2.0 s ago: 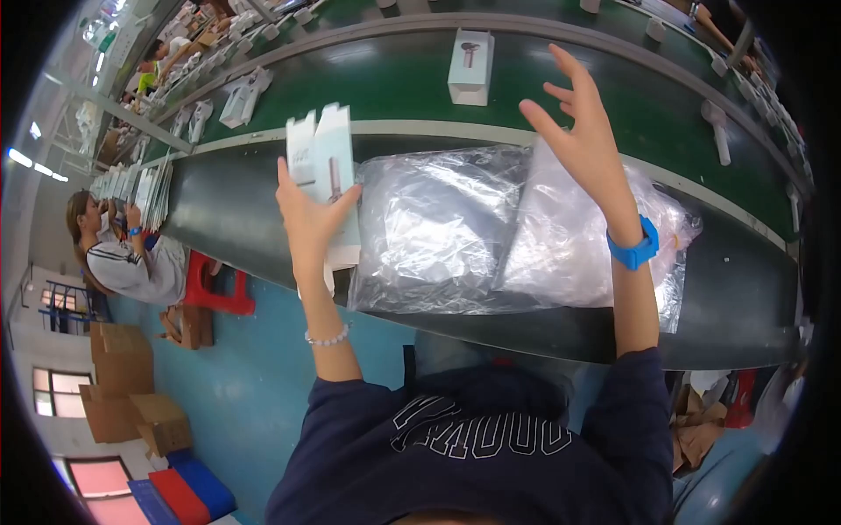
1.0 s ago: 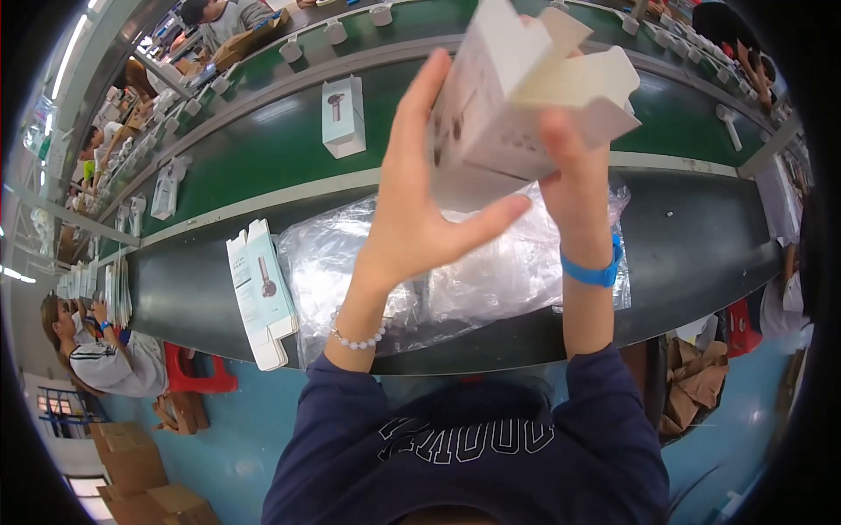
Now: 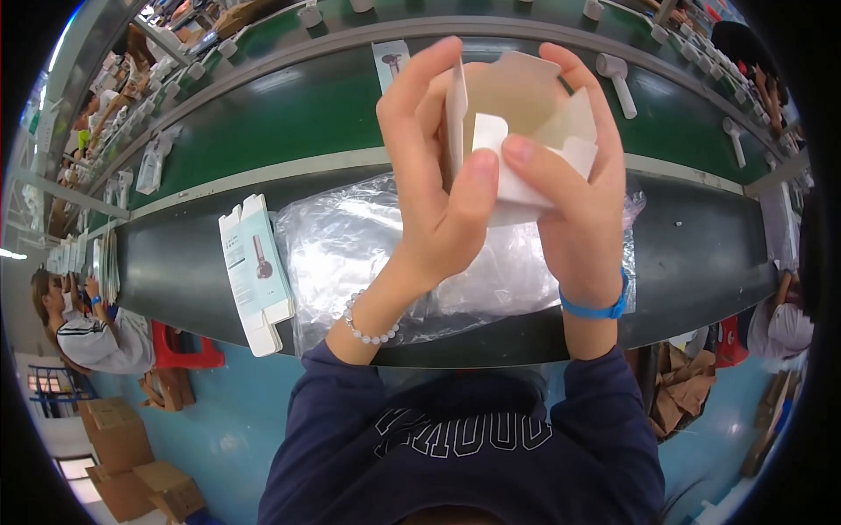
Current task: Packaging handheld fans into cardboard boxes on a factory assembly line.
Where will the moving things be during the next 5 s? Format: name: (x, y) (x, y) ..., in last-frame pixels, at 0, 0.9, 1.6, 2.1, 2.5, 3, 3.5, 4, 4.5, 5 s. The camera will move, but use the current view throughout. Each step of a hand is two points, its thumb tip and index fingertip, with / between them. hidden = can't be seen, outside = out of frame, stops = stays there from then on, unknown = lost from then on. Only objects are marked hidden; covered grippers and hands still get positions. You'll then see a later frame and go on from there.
mint and white cardboard fan box: (519, 138) (522, 170) (537, 202) (492, 168) (499, 186) (489, 183) (483, 175) (461, 169) (417, 167) (303, 60)
left hand: (487, 152)/(434, 38) (465, 170)/(403, 114) (506, 221)/(505, 187) (409, 183)/(454, 152) (454, 205)/(473, 168) (417, 195)/(440, 155) (422, 188)/(431, 130) (380, 153)/(373, 109) (311, 128)/(292, 84) (405, 231)/(380, 198)
right hand: (520, 148)/(532, 49) (575, 151)/(562, 83) (532, 179)/(518, 95) (570, 169)/(480, 73) (519, 176)/(494, 86) (506, 186)/(500, 94) (485, 181)/(479, 103) (471, 217)/(474, 86) (421, 220)/(408, 144) (338, 77)/(304, 26)

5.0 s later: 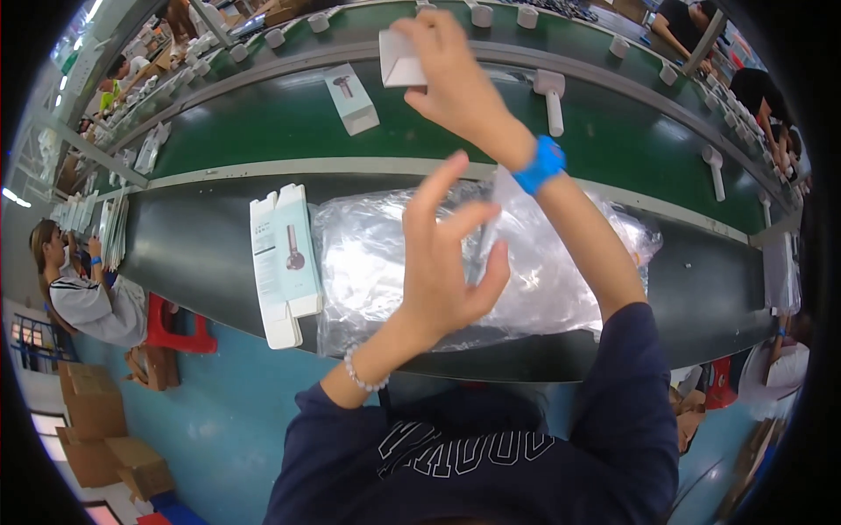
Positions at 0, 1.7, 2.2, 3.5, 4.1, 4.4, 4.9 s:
mint and white cardboard fan box: (405, 59) (288, 107) stops
white handheld fan: (552, 98) (632, 174) (687, 324) (673, 352) (655, 318) (602, 247) (378, 106)
small clear plastic bag: hidden (624, 306) (625, 307) (657, 322) (649, 301) (604, 228) (377, 104)
left hand: (480, 237)/(473, 202) (580, 319)/(593, 307) (608, 318)/(607, 309) (628, 347)/(665, 318) (624, 304)/(668, 272) (607, 235)/(625, 167) (344, 256)/(301, 211)
right hand: (416, 84)/(401, 28) (630, 133)/(647, 101) (692, 328)/(678, 309) (653, 359)/(681, 333) (632, 288)/(671, 260) (578, 267)/(630, 206) (362, 94)/(390, 70)

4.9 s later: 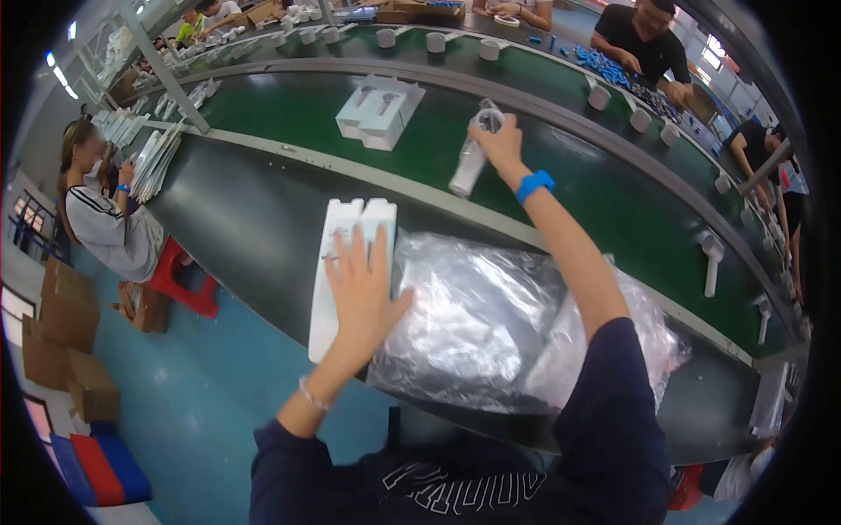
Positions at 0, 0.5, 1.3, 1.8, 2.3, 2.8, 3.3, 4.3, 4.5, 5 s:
mint and white cardboard fan box: (352, 269) (356, 267) (694, 299) (739, 285) (708, 285) (706, 301) (710, 332) (685, 322) (688, 323) (682, 315)
white handheld fan: (477, 147) (412, 113) (545, 150) stops
small clear plastic bag: (477, 144) (412, 117) (543, 154) stops
left hand: (413, 287)/(391, 228) (400, 297)/(342, 248) (640, 340)/(652, 279) (663, 316)/(707, 277) (665, 327)/(683, 231) (684, 330)/(691, 235) (665, 364)/(678, 304) (649, 361)/(696, 287) (639, 392)/(713, 239) (623, 386)/(706, 253)
right hand: (467, 130)/(497, 116) (424, 108)/(452, 98) (679, 301)/(693, 245) (704, 296)/(730, 254) (739, 314)/(726, 240) (707, 292)/(711, 255) (721, 351)/(728, 275) (708, 329)/(699, 287) (673, 331)/(697, 277) (651, 359)/(696, 281)

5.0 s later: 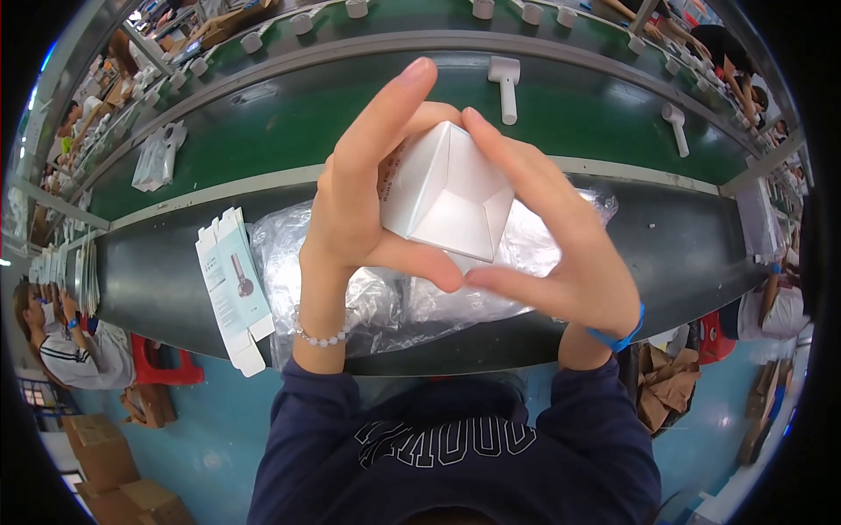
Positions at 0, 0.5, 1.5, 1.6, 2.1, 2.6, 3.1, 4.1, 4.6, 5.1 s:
mint and white cardboard fan box: (447, 194) (400, 76) (343, 95) stops
white handheld fan: (506, 85) (506, 85) (474, 92) (463, 99) (628, 185) (619, 325) (619, 347) (608, 337) (607, 327) (605, 311)
small clear plastic bag: hidden hidden hidden hidden (601, 281) (600, 278) (599, 294) (606, 308) (604, 309) (603, 290)
left hand: (450, 308)/(436, 87) (534, 352)/(537, 351) (570, 323)/(582, 301) (565, 316)/(573, 297) (557, 298)/(561, 295) (563, 290)/(567, 281) (574, 330)/(593, 306) (580, 381)/(604, 336) (589, 343)/(596, 311) (581, 330)/(590, 311)
right hand: (480, 260)/(474, 131) (415, 101)/(389, 62) (462, 81)/(471, 76) (459, 77)/(471, 73) (641, 155)/(662, 125) (642, 342)/(628, 318) (627, 355)/(650, 339) (587, 373)/(621, 342) (599, 353)/(617, 339) (590, 337)/(616, 316)

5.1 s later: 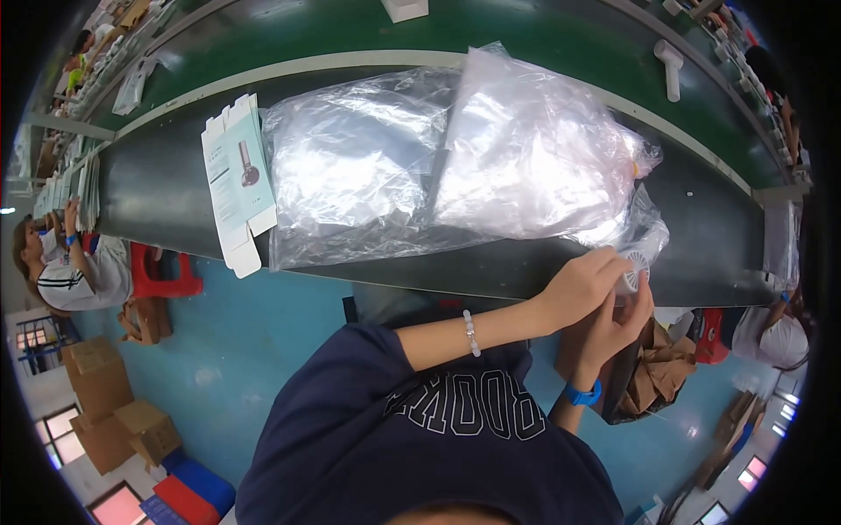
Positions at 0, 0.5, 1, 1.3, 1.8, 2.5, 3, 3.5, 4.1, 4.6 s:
mint and white cardboard fan box: (238, 184) (238, 184) (238, 184) (244, 180) (233, 123) outside outside (568, 1) (528, 4) (559, 32)
white handheld fan: (639, 262) (652, 282) outside outside outside stops
small clear plastic bag: (641, 239) (651, 273) outside outside outside stops
left hand: (607, 278)/(620, 260) (660, 247)/(664, 249) (297, 138)/(253, 108) (280, 166)/(210, 150) (273, 135)/(187, 102) (529, 64)/outside (560, 85)/outside (570, 100)/outside (545, 87)/outside (559, 103)/outside
right hand: (612, 289)/(643, 274) (620, 314)/(677, 275) outside outside outside outside (694, 22)/outside outside (591, 26)/(596, 5) (637, 37)/(589, 1)

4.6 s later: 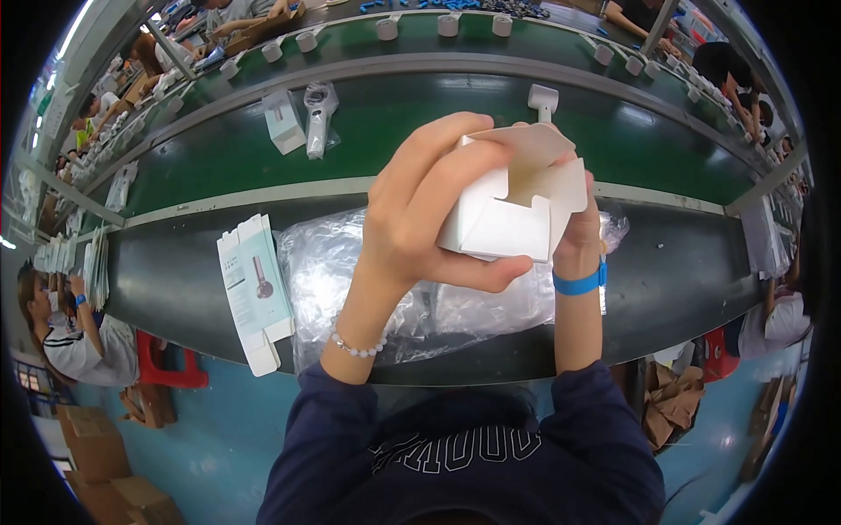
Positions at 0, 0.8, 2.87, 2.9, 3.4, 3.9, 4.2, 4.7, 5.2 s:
mint and white cardboard fan box: (515, 197) (502, 199) (433, 137) stops
white handheld fan: (543, 104) (543, 104) (496, 128) (508, 128) (558, 145) (647, 252) (611, 361) (620, 359) (617, 338)
left hand: (520, 245)/(496, 144) (512, 242)/(502, 173) (574, 324)/(586, 305) (572, 320)/(585, 301) (562, 324)/(583, 318) (559, 310)/(558, 302) (573, 324)/(579, 309) (560, 338)/(573, 316) (598, 371)/(622, 337)
right hand: (576, 176)/(541, 142) (552, 183)/(548, 154) (494, 85)/(507, 66) (501, 80)/(512, 52) (566, 158)/(571, 119) (651, 280)/(678, 252) (624, 383)/(648, 343) (623, 377)/(649, 353) (630, 354)/(651, 335)

